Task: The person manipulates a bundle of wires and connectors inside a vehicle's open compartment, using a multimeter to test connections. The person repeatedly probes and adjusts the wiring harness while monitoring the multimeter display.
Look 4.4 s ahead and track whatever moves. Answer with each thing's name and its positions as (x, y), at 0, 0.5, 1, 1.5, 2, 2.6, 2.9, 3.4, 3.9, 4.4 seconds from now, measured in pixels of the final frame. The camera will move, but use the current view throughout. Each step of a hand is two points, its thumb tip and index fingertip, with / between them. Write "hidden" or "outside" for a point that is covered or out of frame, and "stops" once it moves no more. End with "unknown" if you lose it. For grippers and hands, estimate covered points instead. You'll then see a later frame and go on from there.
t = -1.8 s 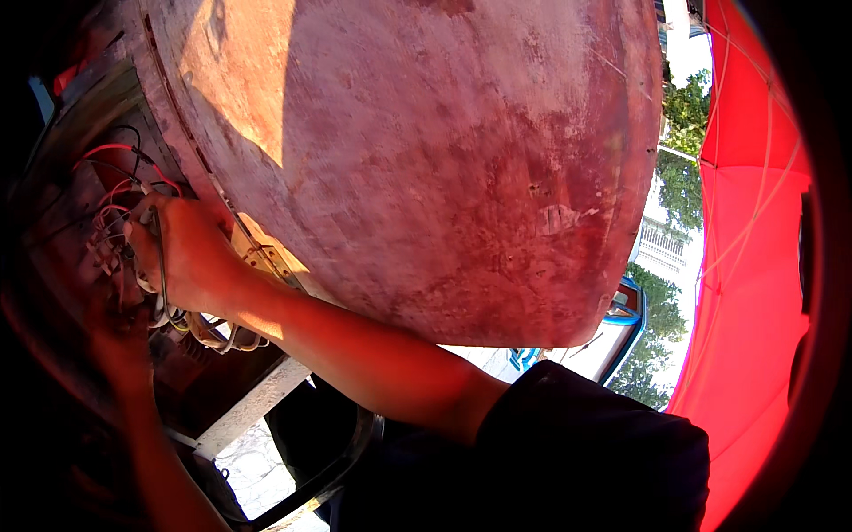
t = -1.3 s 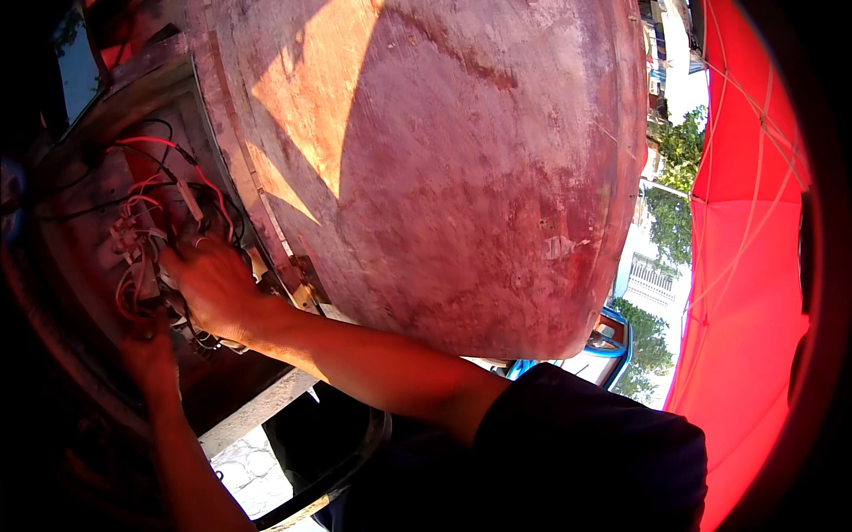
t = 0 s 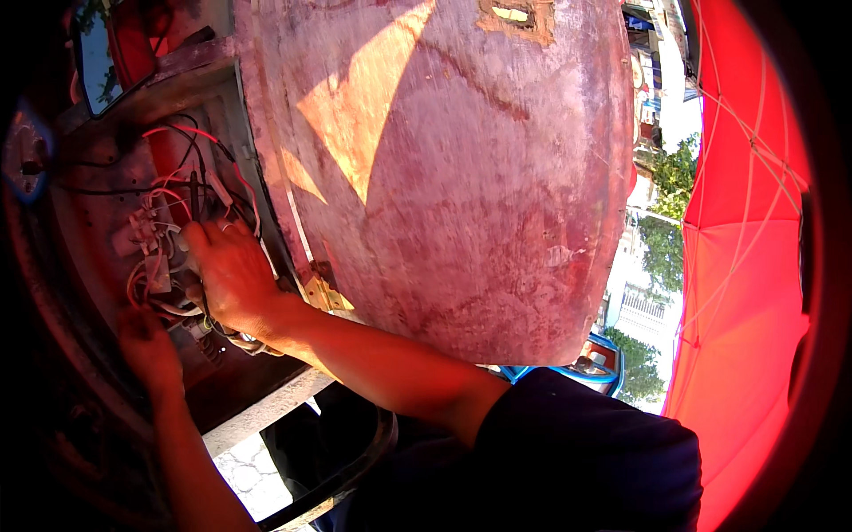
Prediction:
dark-handled metal pliers: (196, 210) (228, 260) (232, 254) (175, 275) (173, 261) (174, 272) (151, 295) (146, 301) (147, 297) (149, 292)
bundle of wires with white connectors: (165, 277) (168, 273) (171, 272) (143, 284) (160, 278) (156, 272) (157, 264) stops
left hand: (142, 306)/(144, 309) (124, 298)/(138, 302) (123, 304)/(130, 307) (143, 310)/(138, 306) (138, 318)/(137, 304) (138, 300)/(129, 286) (134, 298)/(127, 287) (128, 293)/(132, 287) (125, 293)/(132, 284) (127, 287)/(138, 282)
right hand: (201, 278)/(196, 244) (203, 241)/(189, 215) (218, 253)/(214, 231) (162, 268)/(151, 259) (214, 312)/(181, 298) (195, 311)/(185, 282) (171, 319)/(171, 296) (159, 326)/(161, 303) (156, 323)/(169, 319) (170, 324)/(177, 315)

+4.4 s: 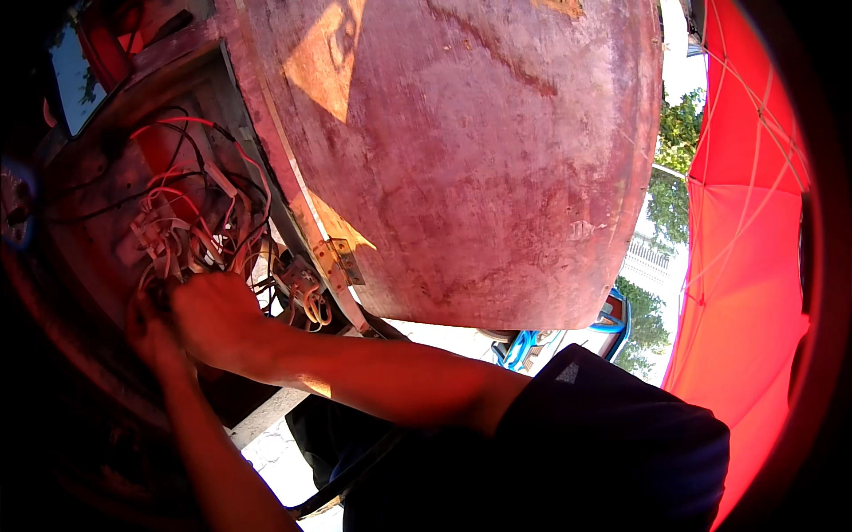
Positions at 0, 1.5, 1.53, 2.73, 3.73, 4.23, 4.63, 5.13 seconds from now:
bundle of wires with white connectors: (168, 259) (157, 263) (157, 263) (155, 257) (192, 291) (198, 298) (170, 239) (166, 238)
right hand: (189, 324)/(195, 313) (194, 292)/(197, 284) (194, 292)/(198, 284) (195, 305)/(188, 292) (160, 286)/(160, 269) (159, 287)/(162, 277) (184, 304)/(184, 293) (174, 303)/(178, 299)

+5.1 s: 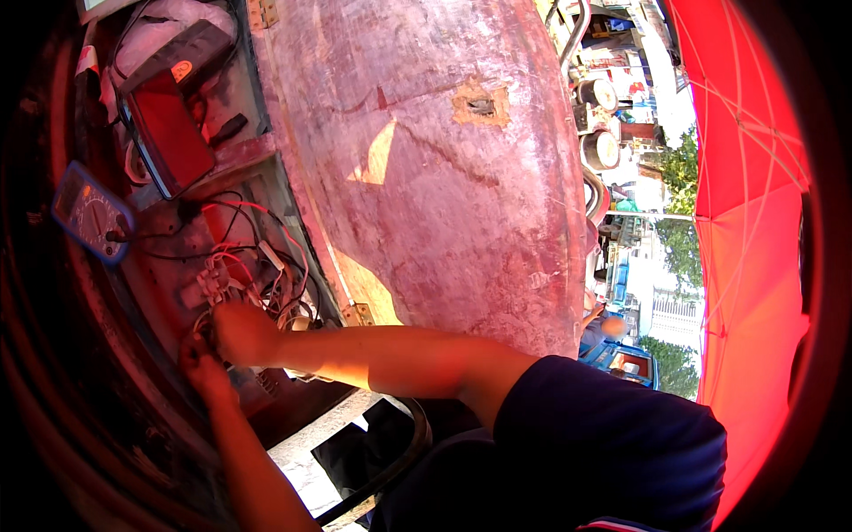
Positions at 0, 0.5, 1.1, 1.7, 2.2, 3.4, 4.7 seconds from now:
dark-handled metal pliers: hidden hidden hidden hidden (266, 288) (276, 295) (266, 263)
bundle of wires with white connectors: (218, 295) (222, 297) (224, 296) (220, 296) (226, 313) stops
left hand: (196, 331)/(201, 324) (197, 333)/(204, 325) (196, 331)/(201, 324) (196, 333)/(202, 326) (199, 337)/(199, 328) (267, 342)/(262, 331) (281, 343)/(272, 332)
right hand: (224, 344)/(227, 342) (226, 344)/(228, 339) (232, 352)/(231, 344) (222, 345)/(225, 343) (277, 304)/(269, 290) (287, 304)/(283, 288) (281, 318)/(277, 309)

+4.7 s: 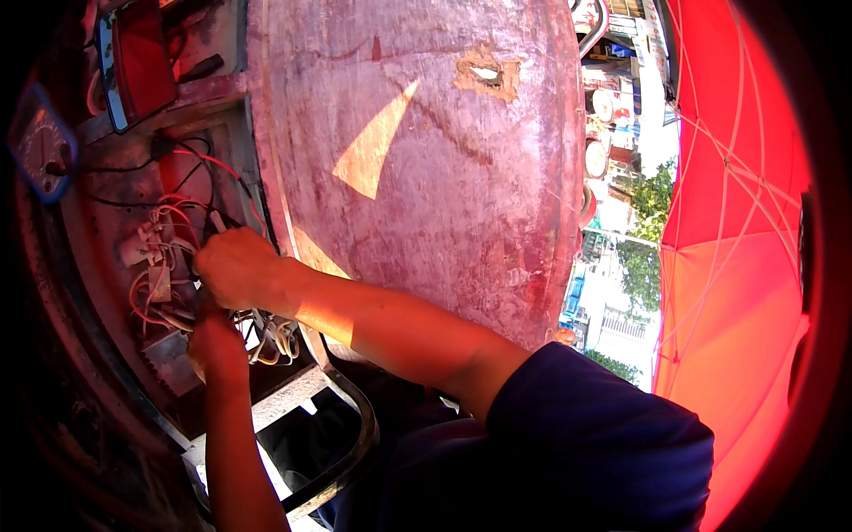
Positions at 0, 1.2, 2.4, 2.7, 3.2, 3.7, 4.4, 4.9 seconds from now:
dark-handled metal pliers: (216, 223) (208, 217) (239, 263) (223, 277) (207, 288) (186, 301) (192, 298) (171, 288)
left hand: (222, 316)/(214, 302) (202, 334)/(201, 308) (142, 319)/(128, 307) (133, 314)/(130, 305) (136, 315)/(137, 304) (139, 315)/(138, 303) (161, 322)/(172, 326) (156, 322)/(164, 330)
right hand: (225, 287)/(222, 277) (217, 234)/(219, 226) (245, 283)/(241, 278) (235, 290)/(237, 293) (218, 302)/(216, 289) (201, 315)/(202, 297) (209, 314)/(215, 299) (190, 303)/(197, 290)

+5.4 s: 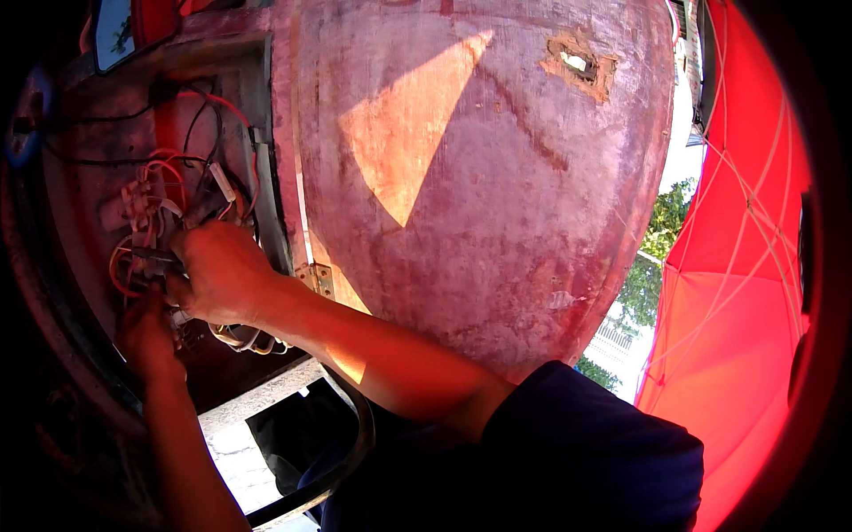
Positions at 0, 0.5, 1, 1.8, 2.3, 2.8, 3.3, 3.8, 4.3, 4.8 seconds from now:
dark-handled metal pliers: (161, 262) (161, 265) (156, 265) (152, 286) (152, 292) (148, 282) (143, 284) (144, 311) stops
left hand: (153, 283)/(162, 299) (156, 282)/(164, 294) (156, 282)/(164, 296) (162, 291)/(165, 298) (168, 295)/(164, 294) (159, 295)/(158, 292) (152, 286)/(150, 287) (148, 287)/(143, 269) stops
right hand: (180, 282)/(191, 265) (178, 285)/(186, 265) (179, 285)/(183, 266) (189, 303)/(183, 282) (193, 306)/(193, 293) (179, 306)/(187, 294) (176, 315)/(175, 302) (177, 323)/(184, 311) (187, 319)/(190, 305) (184, 314)/(187, 303)

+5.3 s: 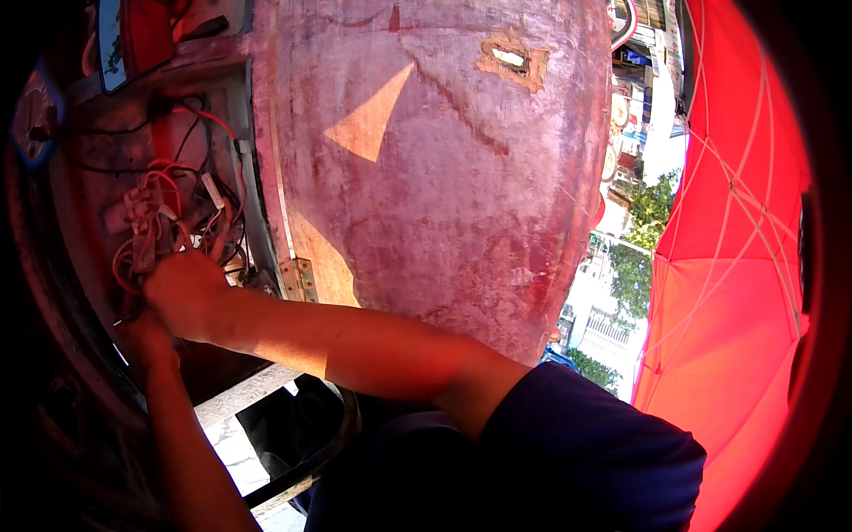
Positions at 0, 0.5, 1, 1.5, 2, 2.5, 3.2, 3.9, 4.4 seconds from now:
dark-handled metal pliers: (134, 309) (133, 300) (144, 282) (133, 300) (137, 313) (143, 285) (162, 258) (144, 248) (136, 253)
right hand: (164, 303)/(172, 296) (166, 297)/(165, 289) (173, 307)/(176, 284) (162, 309)/(163, 297) (168, 311)/(169, 302) (163, 306)/(168, 294) (176, 264)/(175, 247) (167, 264)/(168, 257) (162, 267)/(163, 258)

